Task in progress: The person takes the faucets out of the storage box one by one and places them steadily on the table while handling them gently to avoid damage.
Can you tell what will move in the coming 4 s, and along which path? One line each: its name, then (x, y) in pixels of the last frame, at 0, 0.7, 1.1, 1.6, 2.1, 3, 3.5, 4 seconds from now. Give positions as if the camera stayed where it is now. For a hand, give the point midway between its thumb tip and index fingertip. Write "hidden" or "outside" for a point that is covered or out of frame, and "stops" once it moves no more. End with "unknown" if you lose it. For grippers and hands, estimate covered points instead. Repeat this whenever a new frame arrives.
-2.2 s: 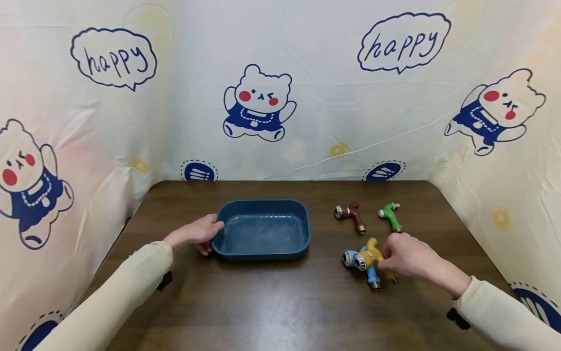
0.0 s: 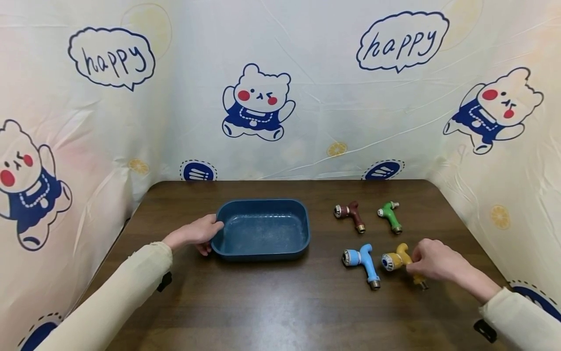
yellow faucet: (403, 259) (412, 259) stops
right hand: (407, 272) (414, 271) (416, 270) (415, 270) (417, 270) (419, 272) (418, 270) (418, 267)

